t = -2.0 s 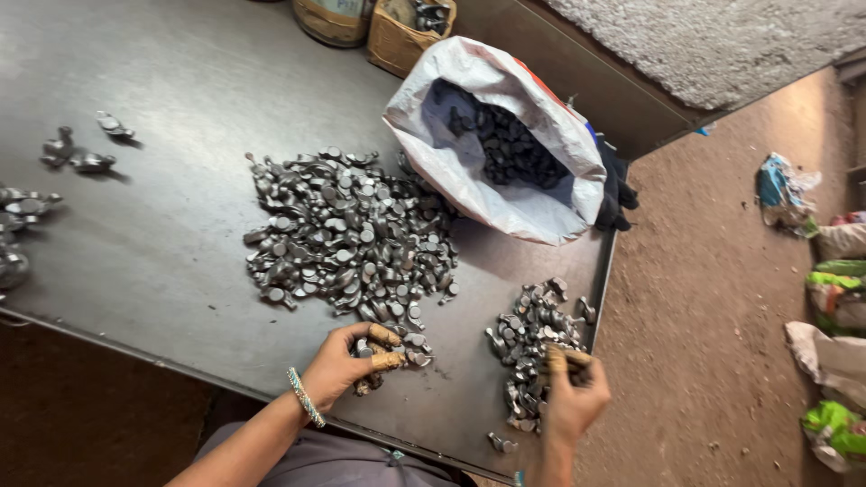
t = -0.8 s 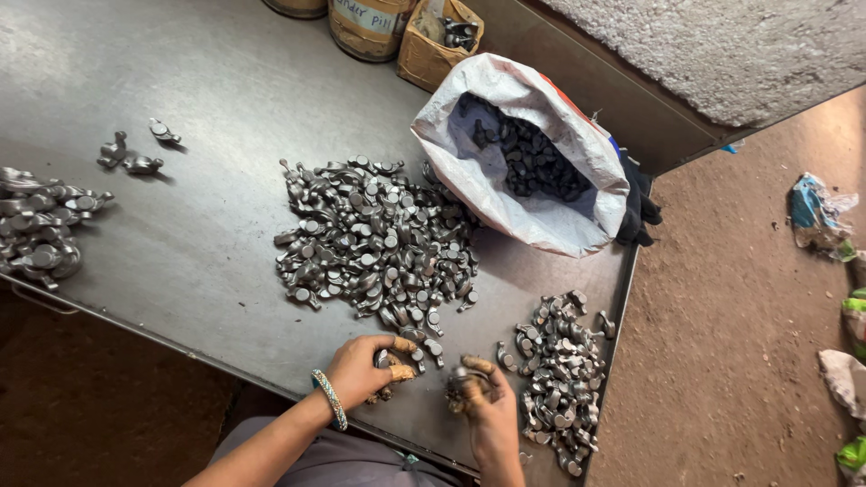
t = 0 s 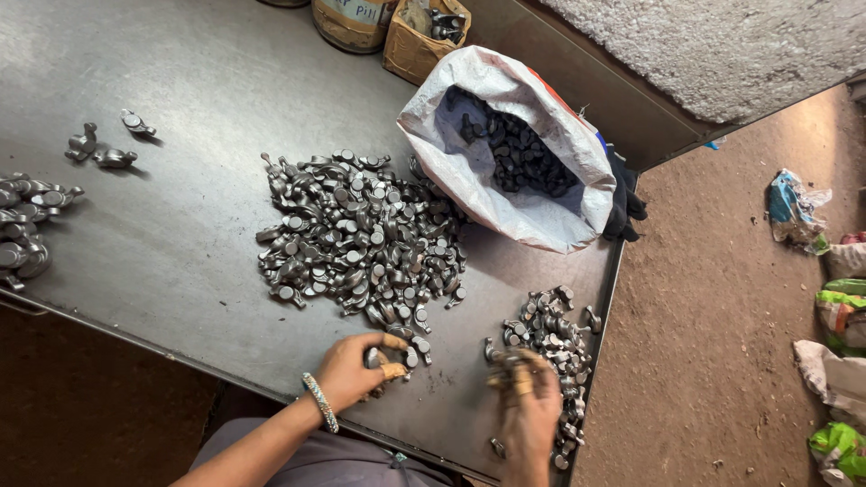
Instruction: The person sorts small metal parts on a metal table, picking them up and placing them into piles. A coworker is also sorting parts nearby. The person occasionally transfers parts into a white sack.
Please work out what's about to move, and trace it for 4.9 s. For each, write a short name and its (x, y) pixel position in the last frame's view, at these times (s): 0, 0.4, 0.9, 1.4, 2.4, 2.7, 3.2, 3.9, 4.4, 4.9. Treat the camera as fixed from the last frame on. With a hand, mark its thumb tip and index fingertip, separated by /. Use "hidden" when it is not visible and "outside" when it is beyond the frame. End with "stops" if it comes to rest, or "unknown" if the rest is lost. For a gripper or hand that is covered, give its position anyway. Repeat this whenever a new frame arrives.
handful of small metal parts: (376, 361) (363, 349) (385, 360) (392, 367) (368, 358) (367, 354) (373, 364) (387, 365) (360, 341) (363, 341)
small steel rocker part: (410, 358) (410, 358) (454, 368) (441, 375) (561, 374) hidden hidden hidden hidden hidden
small steel rocker part: hidden hidden hidden hidden (413, 352) (413, 352) (428, 359) (459, 355) hidden hidden
small steel rocker part: hidden hidden hidden hidden hidden hidden hidden hidden (394, 371) (467, 358)
left hand: (403, 371)/(402, 345) (391, 358)/(388, 326) (409, 373)/(409, 340) (425, 376)/(418, 366) (402, 358)/(398, 338) (396, 359)/(389, 330) (409, 361)/(399, 352) (420, 356)/(412, 353) (383, 342)/(386, 298) (389, 349)/(387, 311)
right hand: (521, 369)/(523, 353) (456, 357)/(463, 334) (446, 376)/(457, 354) (451, 381)/(455, 356) (552, 364)/(564, 363) (464, 356)/(470, 337) (439, 352)/(441, 340) (480, 367)/(484, 356) (417, 382)/(404, 358) (473, 361)/(469, 349)

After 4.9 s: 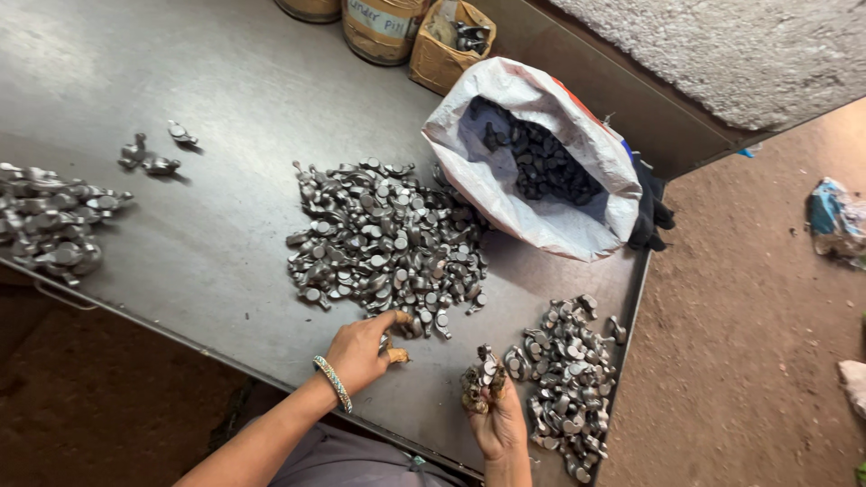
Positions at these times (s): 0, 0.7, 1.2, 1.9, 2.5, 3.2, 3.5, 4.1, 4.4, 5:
handful of small metal parts: (384, 345) (392, 362) (381, 338) (410, 354) (406, 362) (408, 370) (405, 378) (409, 385) (406, 390) (400, 377)
small steel rocker part: (487, 365) (500, 380) (517, 359) hidden hidden hidden hidden hidden hidden hidden
small steel rocker part: hidden (433, 350) (433, 350) (483, 367) (485, 375) hidden hidden hidden hidden hidden
left hand: (410, 354)/(408, 316) (418, 377)/(412, 346) (406, 347)/(398, 308) (431, 368)/(430, 334) (441, 369)/(433, 351) (444, 358)/(440, 355) (436, 358)/(434, 362) (437, 365)/(433, 371) (433, 363)/(435, 369) (435, 357)/(427, 365)
right hand: (493, 368)/(489, 356) (511, 389)/(513, 362) (491, 361)/(510, 345) (504, 361)/(495, 335) (496, 378)/(498, 345) (447, 390)/(466, 369) (453, 396)/(469, 374) (458, 399)/(468, 380) (441, 395)/(449, 379) (450, 362)/(437, 372)

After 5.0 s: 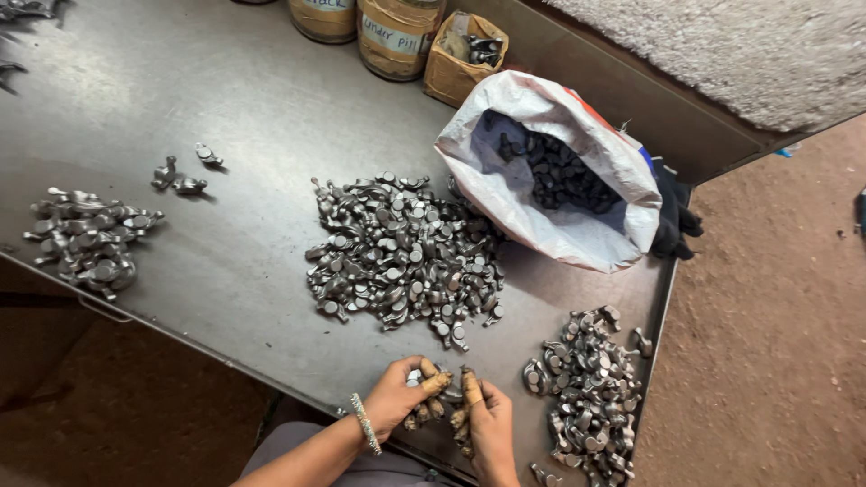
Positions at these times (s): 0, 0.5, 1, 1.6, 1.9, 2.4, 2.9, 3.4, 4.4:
handful of small metal parts: (418, 390) (420, 390) (422, 394) (425, 397) (427, 400) (396, 380) (362, 277) (448, 53) (417, 379)
small steel rocker part: (452, 392) (451, 379) (452, 382) (457, 386) (456, 393) (433, 374) (386, 253) (478, 48) hidden
left hand: (453, 370)/(444, 377) (447, 358)/(444, 365) (451, 360)/(450, 368) (452, 369)/(450, 375) (458, 373)/(453, 383) (427, 351)/(416, 364) (377, 227)/(375, 241) outside (466, 386)/(457, 379)
right hand: (468, 374)/(456, 384) (468, 402)/(487, 387) (460, 403)/(473, 394) (467, 408)/(492, 390) (459, 410)/(479, 385) (456, 404)/(479, 377) (413, 369)/(415, 331) (411, 350)/(409, 316) (466, 394)/(489, 364)

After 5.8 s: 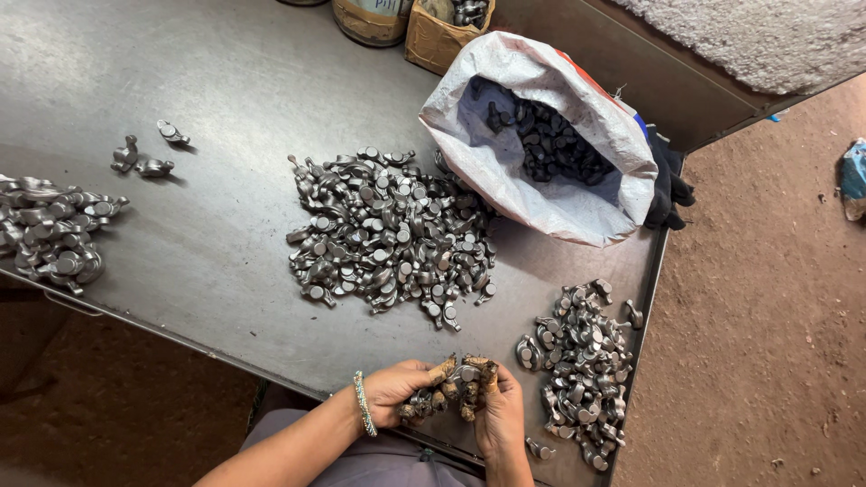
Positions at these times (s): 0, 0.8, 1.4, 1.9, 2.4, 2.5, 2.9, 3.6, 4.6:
handful of small metal parts: (425, 396) (412, 367) (403, 335) (421, 351) (417, 361) (416, 362) (406, 348) (425, 348) (430, 369)
small steel rocker part: hidden hidden (464, 359) (493, 362) (493, 368) (493, 367) (614, 371) hidden hidden
small steel rocker part: hidden hidden hidden (456, 348) (456, 348) (456, 348) (456, 348) (483, 356) (475, 374)
small steel rocker part: hidden hidden hidden (452, 305) (452, 305) (452, 305) (452, 305) (461, 321) (468, 343)
left hand: (461, 366)/(464, 380) (434, 319)/(445, 341) (436, 334)/(428, 297) (448, 359)/(446, 327) (446, 371)/(446, 352) (446, 373)/(445, 357) (437, 351)/(436, 314) (450, 366)/(465, 308) (468, 361)/(459, 374)
right hand: (490, 360)/(477, 351) (455, 357)/(462, 339) (457, 373)/(472, 340) (504, 366)/(506, 337) (506, 379)/(510, 345) (506, 378)/(513, 348) (604, 369)/(620, 358) (485, 364)/(500, 341) (482, 377)/(482, 359)

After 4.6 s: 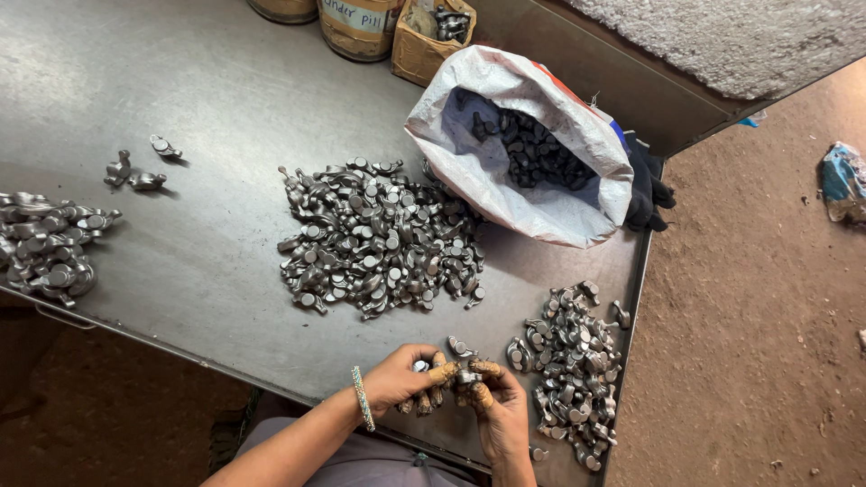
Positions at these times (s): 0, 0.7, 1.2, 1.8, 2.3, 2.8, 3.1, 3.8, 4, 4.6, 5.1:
handful of small metal parts: (422, 375) (405, 354) (412, 367) (421, 377) (430, 395) (410, 380) (357, 328) (391, 359) (388, 358) (373, 352) (377, 355)
small steel rocker part: (460, 348) (458, 346) (476, 359) (475, 373) (469, 380) hidden hidden hidden hidden hidden hidden
small steel rocker part: hidden hidden hidden hidden hidden hidden hidden (455, 358) (469, 368) (587, 382) hidden
left hand: (460, 365)/(452, 378) (432, 331)/(430, 350) (445, 359)/(439, 362) (455, 371)/(451, 375) (457, 371)/(461, 377) (420, 344)/(427, 345) (383, 321)/(378, 289) (418, 371)/(407, 318) (419, 367)/(413, 320) (403, 364)/(398, 318) (407, 371)/(402, 335)
right hand: (474, 381)/(475, 363) (466, 365)/(475, 345) (489, 363)/(497, 340) (485, 380)/(493, 355) (494, 371)/(478, 362) (439, 343)/(442, 330) (408, 304)/(412, 272) (450, 371)/(482, 349) (461, 379)/(498, 357) (570, 369)/(590, 367) (444, 374)/(463, 348)

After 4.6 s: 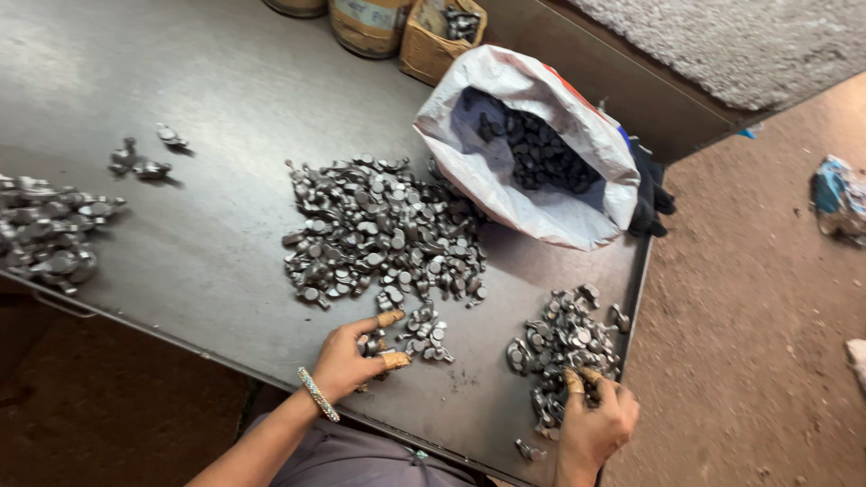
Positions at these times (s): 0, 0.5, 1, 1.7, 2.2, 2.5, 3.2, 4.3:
handful of small metal parts: (372, 349) (377, 352) (403, 364) (419, 381) (400, 367) (382, 355) stops
small steel rocker part: (438, 353) (444, 358) (464, 378) (457, 375) (446, 383) (501, 389) hidden hidden
small steel rocker part: hidden hidden hidden hidden hidden (431, 357) (436, 378) (567, 397)
left hand: (402, 362)/(398, 315) (406, 368)/(402, 332) (433, 379)/(434, 362) (454, 374)/(453, 379) (432, 348)/(434, 360) (410, 339)/(413, 337) (409, 339)/(412, 340) (408, 341)/(413, 330)
right hand: (567, 371)/(588, 369) (442, 373)/(462, 348) (476, 375)/(484, 365) (475, 378)/(474, 364) (446, 398)/(462, 372) (490, 385)/(501, 377) (438, 387)/(444, 365) (551, 394)/(576, 390)

